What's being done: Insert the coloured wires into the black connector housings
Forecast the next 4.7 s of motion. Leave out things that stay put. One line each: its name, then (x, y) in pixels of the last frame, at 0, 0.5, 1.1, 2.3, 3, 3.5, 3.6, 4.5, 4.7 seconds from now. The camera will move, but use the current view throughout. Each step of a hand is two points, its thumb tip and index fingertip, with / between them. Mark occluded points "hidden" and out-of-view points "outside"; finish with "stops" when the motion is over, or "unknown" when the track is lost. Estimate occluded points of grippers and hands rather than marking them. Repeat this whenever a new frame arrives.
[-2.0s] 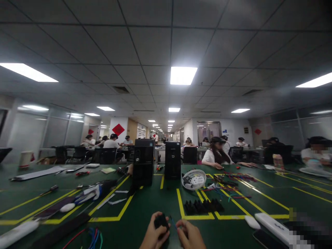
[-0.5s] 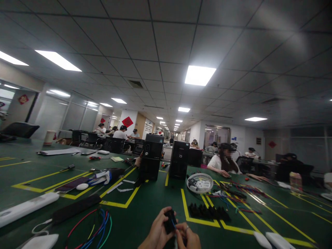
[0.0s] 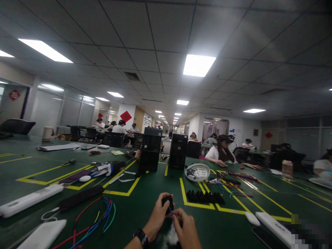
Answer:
black connector housing: (168, 204) (167, 201) (165, 204) (165, 205) (153, 195) (161, 207) (160, 202) (140, 190) (140, 190)
bundle of coloured wires: (101, 217) (101, 217) (101, 217) (101, 217) (101, 217) (101, 217) (101, 217) (105, 219) (111, 238)
short blue wire: (171, 210) (171, 210) (169, 211) (167, 217) hidden hidden hidden hidden hidden
left hand: (170, 199)/(170, 196) (171, 200)/(172, 196) (165, 193)/(165, 187) (163, 195)/(164, 188) (149, 187)/(150, 183) (159, 195)/(160, 197) (156, 193)/(154, 192) (110, 199)/(115, 190) (114, 221)/(119, 198)
right hand: (173, 213)/(170, 216) (173, 213)/(169, 214) (172, 216)/(168, 224) (171, 218)/(167, 230) (174, 216)/(172, 228) (158, 217)/(159, 206) (156, 212)/(158, 202) (104, 213)/(116, 200) unknown

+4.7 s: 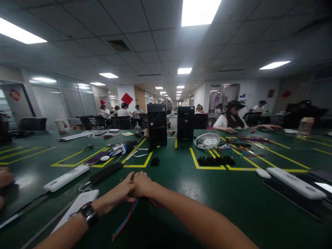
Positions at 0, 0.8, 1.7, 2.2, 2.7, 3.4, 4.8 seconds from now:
black connector housing: (202, 161) (202, 161) (205, 163) (204, 177) (196, 187) (186, 171) (185, 172)
bundle of coloured wires: (135, 203) (279, 209) stops
yellow-green wire: hidden hidden hidden hidden (258, 156) (193, 179) (191, 187)
left hand: (138, 187)/(138, 170) (225, 182)/(228, 170) (206, 165)/(203, 157) (205, 180)/(205, 167) (199, 198)/(199, 175) (190, 180)/(185, 164) (193, 179)/(186, 164)

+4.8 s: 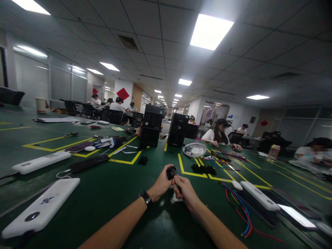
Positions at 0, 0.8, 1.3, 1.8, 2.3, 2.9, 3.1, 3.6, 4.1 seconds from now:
black connector housing: (171, 173) (172, 173) (172, 172) (171, 173) (165, 174) stops
yellow-green wire: (175, 187) (174, 186) (172, 185) (173, 181) (172, 179) (192, 199) stops
left hand: (178, 180)/(174, 166) (175, 172)/(175, 167) (174, 169)/(173, 164) (173, 167)/(169, 161) (165, 166)/(165, 160) (164, 166)/(162, 160) stops
right hand: (175, 175)/(174, 183) (173, 177)/(172, 187) (171, 179)/(169, 189) (171, 179)/(170, 189) (173, 179)/(169, 188) (166, 182)/(163, 188) (168, 180)/(164, 187) (167, 182)/(164, 189) (166, 185)/(163, 191)

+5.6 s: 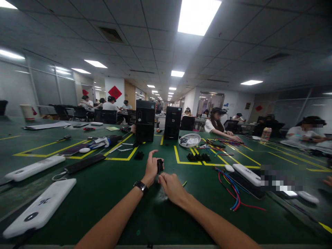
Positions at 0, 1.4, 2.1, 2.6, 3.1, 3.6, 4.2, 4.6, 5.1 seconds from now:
black connector housing: (160, 166) (158, 172) (151, 157) (149, 156) stops
yellow-green wire: (184, 184) (179, 172) (166, 156) (163, 154) stops
left hand: (158, 159)/(158, 152) (159, 160)/(159, 161) (179, 182)/(181, 181) (183, 186)/(183, 183) (181, 184)/(184, 180) stops
right hand: (161, 176)/(158, 183) (161, 179)/(162, 169) (151, 158)/(151, 154) (149, 158)/(149, 154) (148, 157)/(150, 156) stops

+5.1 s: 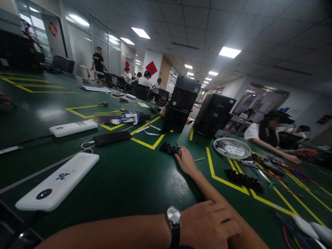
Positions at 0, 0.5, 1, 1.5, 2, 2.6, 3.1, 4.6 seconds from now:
black connector housing: (231, 175) (231, 175) (231, 175) (231, 175) (231, 175) (221, 177) (195, 181) (190, 174)
yellow-green wire: (197, 160) (197, 159) (199, 159) (158, 152) (118, 169) stops
left hand: (232, 240)/(237, 231) (233, 241)/(238, 232) (233, 242)/(238, 232) (229, 239)/(235, 234) (225, 239)/(236, 238) (210, 201)/(217, 201) (195, 174)/(197, 177) (192, 170)/(193, 165)
right hand: (176, 154)/(178, 155) (176, 154)/(177, 154) (181, 150)/(182, 151) (170, 126)/(170, 135) (167, 148)/(169, 153) (215, 178)/(215, 174) (194, 197)/(199, 174) outside

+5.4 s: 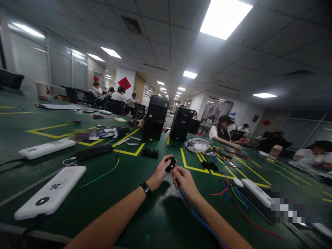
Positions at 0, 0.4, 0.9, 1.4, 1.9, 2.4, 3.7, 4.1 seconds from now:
black connector housing: (170, 164) (168, 163) (170, 161) (174, 163) (178, 165) (180, 164) (182, 167) (173, 167)
blue wire: (195, 212) (179, 182) (183, 192) (196, 198) (199, 197) (199, 197) (202, 197) (197, 190)
left hand: (171, 159)/(172, 156) (169, 158)/(170, 155) (169, 156)/(170, 153) (171, 158)/(174, 154) (173, 160)/(177, 155) (174, 163)/(179, 157) (176, 164)/(178, 158) (166, 157)/(170, 158)
right hand: (173, 169)/(173, 174) (195, 156)/(195, 159) (175, 168)/(178, 171) (177, 168)/(173, 175) (178, 167)/(174, 174) (177, 168)/(175, 179) (176, 169)/(178, 182) (171, 177)/(167, 183)

